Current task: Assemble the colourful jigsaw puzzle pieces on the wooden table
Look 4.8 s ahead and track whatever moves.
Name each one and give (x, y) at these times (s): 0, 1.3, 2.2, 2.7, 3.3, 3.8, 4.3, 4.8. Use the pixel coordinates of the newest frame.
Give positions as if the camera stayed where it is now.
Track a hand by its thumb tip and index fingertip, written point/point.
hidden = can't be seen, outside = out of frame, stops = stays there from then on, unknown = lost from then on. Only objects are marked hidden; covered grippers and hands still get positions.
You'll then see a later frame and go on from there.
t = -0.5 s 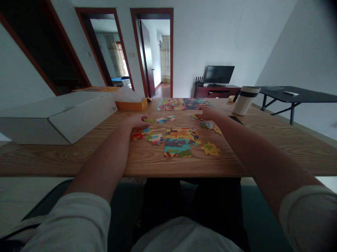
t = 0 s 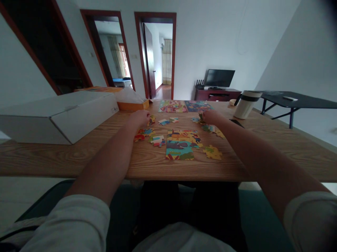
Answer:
orange and yellow puzzle piece: (151, 119) (171, 122) (170, 118) (166, 114) (133, 126) (136, 129) (145, 126) (148, 121)
green puzzle piece: (202, 117) (200, 121) (200, 125) stops
left hand: (151, 118)/(150, 120) (168, 126)/(169, 125) (170, 122)/(166, 122) (165, 118)/(162, 121) (137, 124)/(135, 118) (139, 128)/(138, 123) (145, 130)/(146, 125) (146, 128)/(149, 117)
right hand: (201, 119)/(202, 121) (204, 121)/(203, 121) (202, 123)/(201, 123) (197, 125)/(197, 126) stops

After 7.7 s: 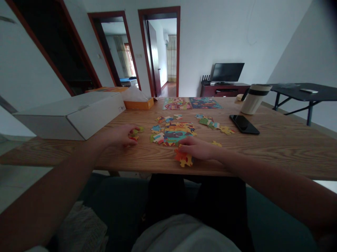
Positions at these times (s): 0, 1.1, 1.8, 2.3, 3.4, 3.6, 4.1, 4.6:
orange and yellow puzzle piece: (183, 158) (207, 141) (205, 139) (218, 138) stops
red puzzle piece: hidden (196, 132) (197, 134) (203, 137) (200, 141) stops
yellow-green multicoloured puzzle piece: hidden hidden hidden hidden (166, 122) (179, 113) (206, 122) (206, 132)
right hand: (178, 150)/(182, 155) (206, 138)/(208, 139) (201, 137)/(206, 135) (215, 136)/(220, 135) (218, 138)/(221, 135) (217, 137)/(219, 134) (205, 129)/(204, 128) (209, 132)/(211, 131)

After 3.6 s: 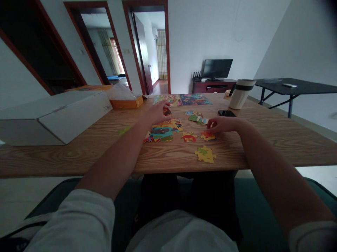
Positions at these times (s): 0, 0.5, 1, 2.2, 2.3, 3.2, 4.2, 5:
orange and yellow puzzle piece: (208, 136) (208, 135) (208, 135) hidden hidden (212, 138) (210, 146) (202, 145)
yellow-green multicoloured puzzle piece: (167, 111) (193, 119) (194, 129) (193, 134) (194, 134) hidden (197, 132) (197, 132)
left hand: (171, 119)/(170, 108) (194, 133)/(198, 113) (193, 139)/(195, 126) (187, 140)/(194, 137) (185, 141)/(193, 138) unknown
right hand: (206, 133)/(209, 130) (193, 126)/(194, 125) (198, 129)/(200, 128) (198, 142)/(198, 133) (197, 142)/(197, 133) (216, 145)/(213, 137) (216, 155)/(213, 144) (209, 154)/(203, 140)

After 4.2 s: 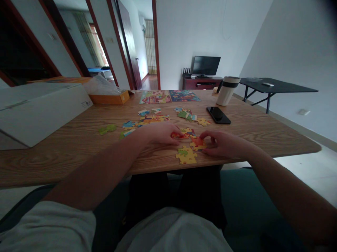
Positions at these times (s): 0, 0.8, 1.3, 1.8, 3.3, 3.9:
orange and yellow puzzle piece: (197, 143) (190, 142) (191, 140) (188, 143) (189, 146) (191, 147)
yellow puzzle piece with green patch: (186, 155) (186, 155) (191, 160) (183, 157) (152, 105) (146, 100)
yellow-green multicoloured puzzle piece: (187, 132) (187, 132) (187, 132) (187, 132) hidden (181, 134)
left hand: (177, 143)/(183, 138) (169, 136)/(178, 128) (190, 167)/(189, 159) (179, 171)/(185, 169) (144, 109)/(145, 109) (141, 106)/(142, 108)
right hand: (203, 152)/(200, 141) (197, 151)/(191, 138) (193, 151)/(185, 141) (193, 152)/(186, 139) (171, 145)/(170, 135) (183, 141)/(176, 138)

